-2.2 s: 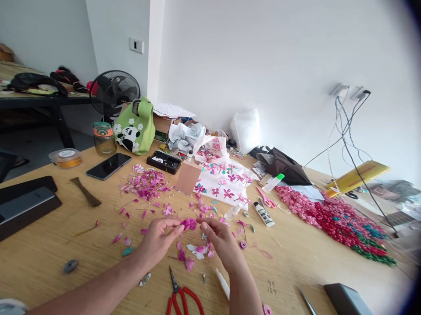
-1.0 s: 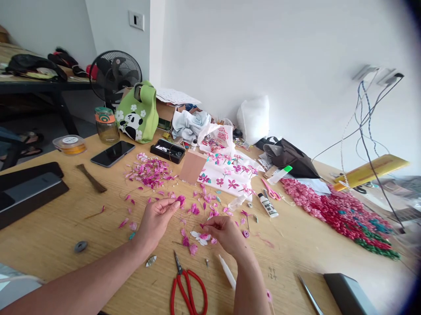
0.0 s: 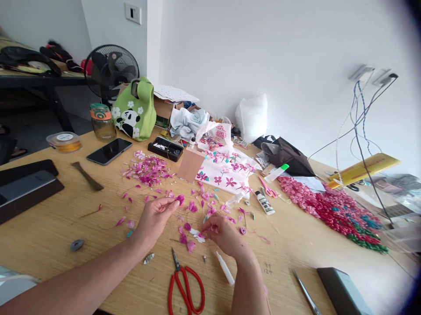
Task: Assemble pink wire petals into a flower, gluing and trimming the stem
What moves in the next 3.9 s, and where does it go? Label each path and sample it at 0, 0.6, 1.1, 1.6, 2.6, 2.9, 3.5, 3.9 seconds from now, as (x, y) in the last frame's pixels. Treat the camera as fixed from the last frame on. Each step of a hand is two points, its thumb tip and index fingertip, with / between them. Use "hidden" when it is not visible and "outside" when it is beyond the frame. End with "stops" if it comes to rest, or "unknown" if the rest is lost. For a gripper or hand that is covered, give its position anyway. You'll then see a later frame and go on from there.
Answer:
magenta wire-petal flower on a stem: (180, 199) (180, 201) (181, 203) (189, 216) (189, 211) (190, 214) (187, 213) (188, 218)
left hand: (183, 203)/(183, 203) (183, 203)/(185, 205) (182, 205)/(182, 211) (188, 222)/(189, 228) (189, 215)/(189, 217) (188, 214)/(185, 222) (188, 213)/(186, 221) (187, 217)/(185, 226)
right hand: (206, 233)/(203, 233) (219, 210)/(217, 213) (193, 219)/(190, 223) (191, 218)/(190, 224) (193, 216)/(193, 223) (192, 217)/(192, 223) (190, 213)/(190, 220) (187, 215)/(189, 223)

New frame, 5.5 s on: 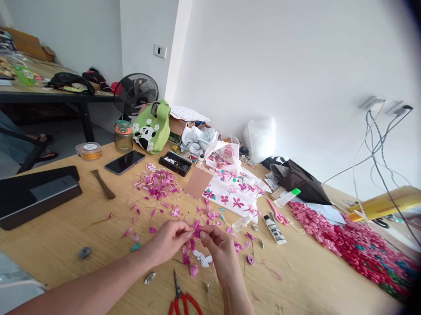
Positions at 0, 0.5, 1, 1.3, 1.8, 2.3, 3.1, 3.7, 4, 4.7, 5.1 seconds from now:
magenta wire-petal flower on a stem: (197, 227) (198, 227) (197, 226) (198, 228) (198, 228) (191, 213) (191, 216) (192, 217) (197, 224) stops
magenta wire-petal cluster: hidden hidden hidden hidden (191, 243) (191, 243) (190, 253) (194, 245) (198, 240) (189, 241) (187, 244)
left hand: (195, 232)/(191, 244) (198, 235)/(196, 243) (196, 232)/(194, 237) (198, 234)/(196, 241) (198, 233)/(195, 238) (187, 216)/(186, 221) (190, 218)/(188, 225) (191, 219)/(189, 225) (194, 226)/(194, 227) (189, 222)/(190, 231) (186, 228)/(190, 236)
right hand: (200, 232)/(198, 232) (200, 230)/(199, 224) (202, 230)/(199, 226) (201, 228)/(201, 237) (203, 228)/(202, 236) (198, 246)/(194, 245) (195, 253)/(191, 251) (197, 244)/(197, 247) (197, 235)/(201, 239) (191, 238)/(189, 238) (186, 241)/(180, 245)

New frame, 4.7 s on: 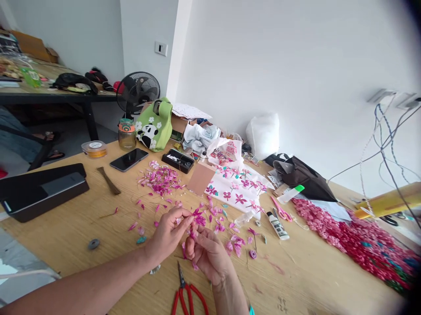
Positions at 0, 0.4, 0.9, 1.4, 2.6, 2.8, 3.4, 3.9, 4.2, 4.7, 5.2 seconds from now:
magenta wire-petal flower on a stem: (199, 218) (199, 220) (198, 216) (195, 211) (192, 208) (192, 206) stops
magenta wire-petal cluster: (192, 234) (190, 237) (189, 232) (190, 230) (191, 225) (189, 222) stops
magenta wire-petal cluster: (188, 252) (188, 252) (188, 252) (188, 252) (188, 252) (188, 252) (186, 252) (188, 246) (188, 243) (187, 239) (193, 234)
left hand: (192, 216)/(193, 224) (190, 222)/(193, 229) (189, 216)/(190, 222) (189, 214)/(190, 223) (188, 212)/(188, 219) stops
right hand: (194, 231)/(192, 231) (189, 234)/(184, 237) (192, 230)/(190, 236) (193, 226)/(191, 237) (196, 227)/(193, 231) (195, 247)/(195, 245) (186, 253)/(193, 258) (193, 244)/(194, 254) (198, 235)/(195, 241) (194, 245)/(192, 249) (198, 229)/(196, 240)

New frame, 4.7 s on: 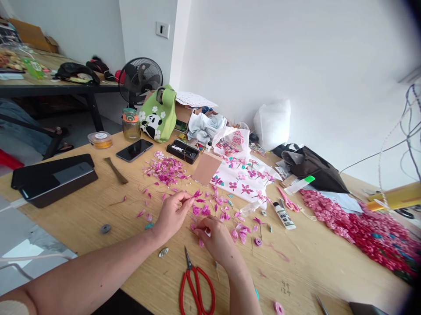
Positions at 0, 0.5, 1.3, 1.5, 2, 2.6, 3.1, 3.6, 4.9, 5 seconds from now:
magenta wire-petal cluster: (194, 227) (200, 222) (190, 221) (190, 222) (188, 215) (191, 220) (186, 222) (188, 222) (198, 216) (200, 215)
right hand: (200, 232)/(198, 236) (204, 217)/(203, 227) (190, 227)/(190, 228) (181, 232)/(185, 231) (182, 237)/(182, 228) (189, 223)/(191, 222) (193, 224)/(186, 225) (191, 223)/(186, 225) (202, 216)/(201, 221) (203, 215)/(201, 220)

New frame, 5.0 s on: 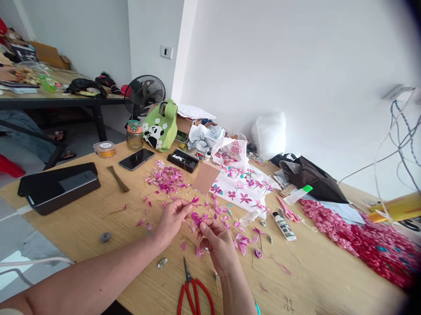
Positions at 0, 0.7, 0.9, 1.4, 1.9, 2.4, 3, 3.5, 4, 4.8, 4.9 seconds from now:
magenta wire-petal flower on a stem: (195, 201) (199, 206) (200, 207) (201, 211) (201, 212) (201, 212) (200, 210) (200, 211) (196, 204) (195, 202) (194, 202)
magenta wire-petal cluster: (199, 223) (199, 219) (199, 220) (200, 222) (199, 221) (200, 221) (201, 219) (200, 221) (208, 220) (218, 218) (212, 223)
left hand: (194, 204)/(193, 211) (199, 211)/(197, 215) (199, 211)/(198, 216) (202, 215)/(201, 217) (202, 216)/(200, 217) (202, 217)/(201, 218) (202, 215)/(199, 217) (202, 214)/(201, 218) (196, 209)/(194, 212) (195, 207)/(193, 209) (195, 207)/(192, 208)
right hand: (201, 223)/(200, 228) (204, 220)/(204, 221) (205, 220)/(204, 221) (205, 220)/(206, 219) (204, 219)/(205, 217) (205, 217)/(205, 218) (210, 215)/(207, 216) (204, 221)/(205, 217) (215, 219)/(216, 213) (221, 218)/(224, 214) (217, 222)/(219, 220)

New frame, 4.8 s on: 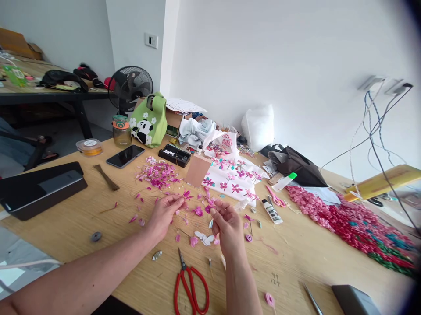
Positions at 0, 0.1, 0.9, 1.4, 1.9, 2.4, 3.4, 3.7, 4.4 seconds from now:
magenta wire-petal flower on a stem: (187, 195) (186, 194) (191, 198) (190, 197) (191, 198) (197, 207) (198, 210) stops
magenta wire-petal cluster: (209, 208) (204, 214) (197, 220) (197, 217) (170, 267) stops
left hand: (187, 199)/(185, 202) (187, 199)/(185, 201) (191, 205)/(189, 205) (190, 203)/(188, 206) (191, 203)/(188, 207) (196, 211)/(196, 216) (198, 214)/(196, 220) (199, 215)/(195, 220) (197, 213)/(194, 215)
right hand: (212, 208)/(215, 205) (208, 212)/(211, 210) (199, 217)/(200, 218) (200, 216)/(201, 217) (194, 213)/(196, 212) (199, 210)/(198, 216) (198, 210)/(198, 215) (198, 210)/(198, 214) (203, 207)/(204, 202)

